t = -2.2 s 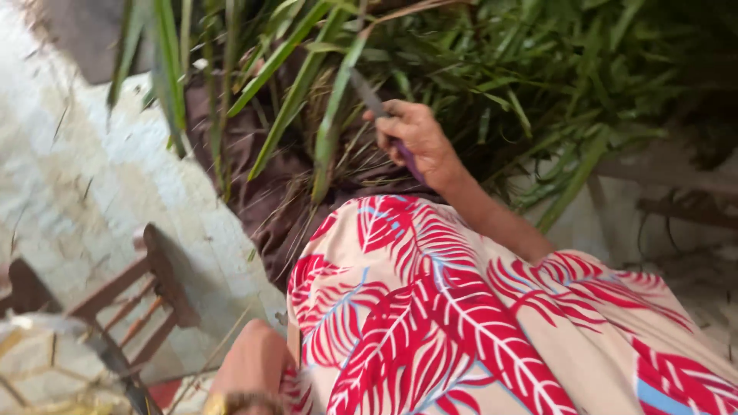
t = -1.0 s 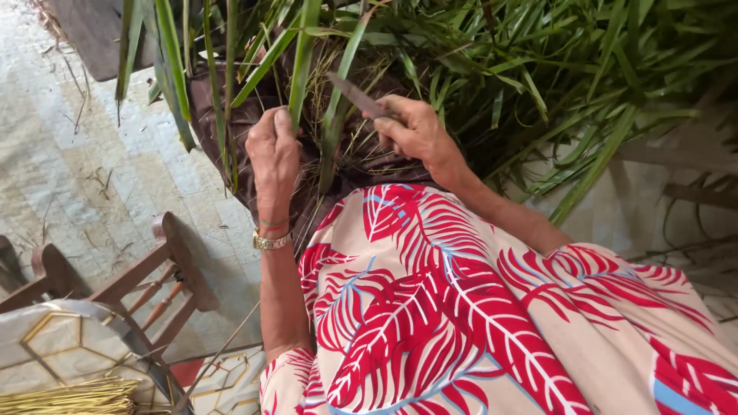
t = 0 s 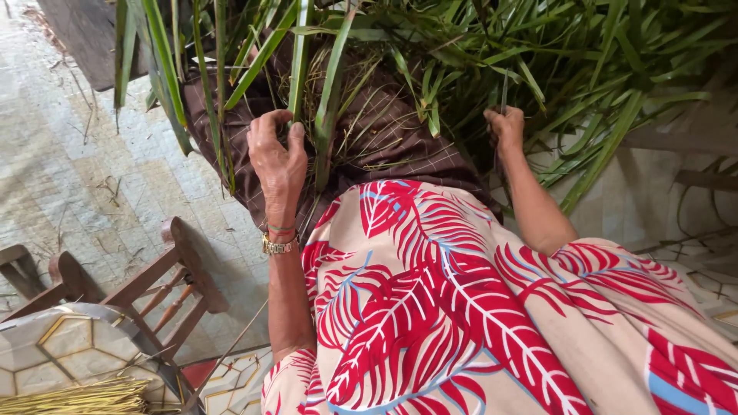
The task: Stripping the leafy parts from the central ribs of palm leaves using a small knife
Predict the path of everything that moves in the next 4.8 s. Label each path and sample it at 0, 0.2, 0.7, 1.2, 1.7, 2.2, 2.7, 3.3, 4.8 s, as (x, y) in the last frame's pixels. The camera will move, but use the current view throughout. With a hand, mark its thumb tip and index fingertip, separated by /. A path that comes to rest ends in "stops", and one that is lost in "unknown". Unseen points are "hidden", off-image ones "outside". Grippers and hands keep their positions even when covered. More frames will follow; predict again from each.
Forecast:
small knife with purple handle: (503, 110) (513, 109) (489, 119) (493, 118) (415, 122) (382, 135) (391, 122) (392, 116) (353, 116)
green palm leaf: (300, 60) (303, 57) (315, 58) (311, 74) (331, 77) (353, 71) (327, 85) stops
green palm leaf: (263, 55) (263, 55) (263, 55) (263, 55) (263, 55) (263, 55) (263, 55) (270, 49) (191, 127)
left hand: (295, 122)/(288, 114) (299, 122)/(292, 113) (306, 124)/(311, 120) (302, 124)/(308, 120) (318, 136)/(323, 131) (328, 143)/(327, 135) (274, 72)/(273, 71) (301, 74)/(289, 71) (286, 132)/(292, 127)
right hand: (487, 110)/(488, 115) (499, 107)/(505, 107) (473, 125)/(478, 126) (478, 124)/(480, 117) (417, 135)/(409, 123) (385, 146)/(372, 129) (397, 137)/(384, 118) (398, 130)/(386, 113) (331, 129)/(324, 112)

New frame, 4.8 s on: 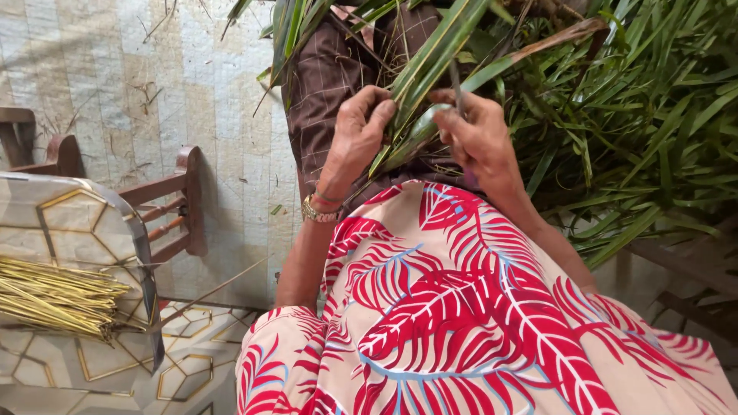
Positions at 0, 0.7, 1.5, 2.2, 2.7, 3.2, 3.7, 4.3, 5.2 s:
small knife with purple handle: (462, 115) (446, 133) (426, 124) (432, 127) (430, 127) (425, 91) (512, 52) (613, 119) (476, 116)
green palm leaf: (424, 85) (428, 94) (396, 114) stops
green palm leaf: (431, 48) (376, 82) (363, 74) (382, 77) (379, 80) (392, 75) (401, 80) (394, 55) (414, 126)
left hand: (391, 105)/(396, 104) (376, 104)/(380, 99) (356, 96)/(357, 98) (373, 103)/(370, 105) (381, 101)/(370, 108) (380, 114)/(376, 114) (336, 120)/(335, 130) (322, 112)/(318, 100) (393, 92)/(393, 89)
right hand: (439, 118)/(433, 102) (423, 116)/(424, 118) (425, 138)/(427, 106) (436, 139)/(430, 114) (433, 137)/(426, 112) (430, 101)/(422, 75) (506, 49)/(513, 24) (661, 59)/(653, 41) (460, 112)/(453, 118)

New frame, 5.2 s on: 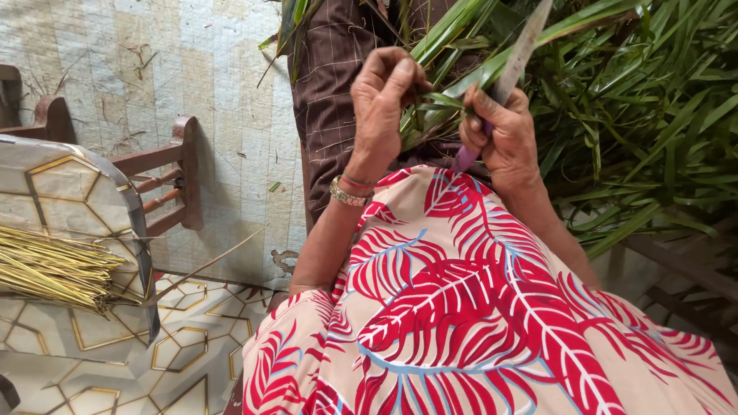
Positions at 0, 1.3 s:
small knife with purple handle: (496, 98) (447, 106)
left hand: (410, 66)/(411, 63) (430, 94)/(430, 87)
right hand: (480, 93)/(471, 99) (447, 125)/(439, 86)

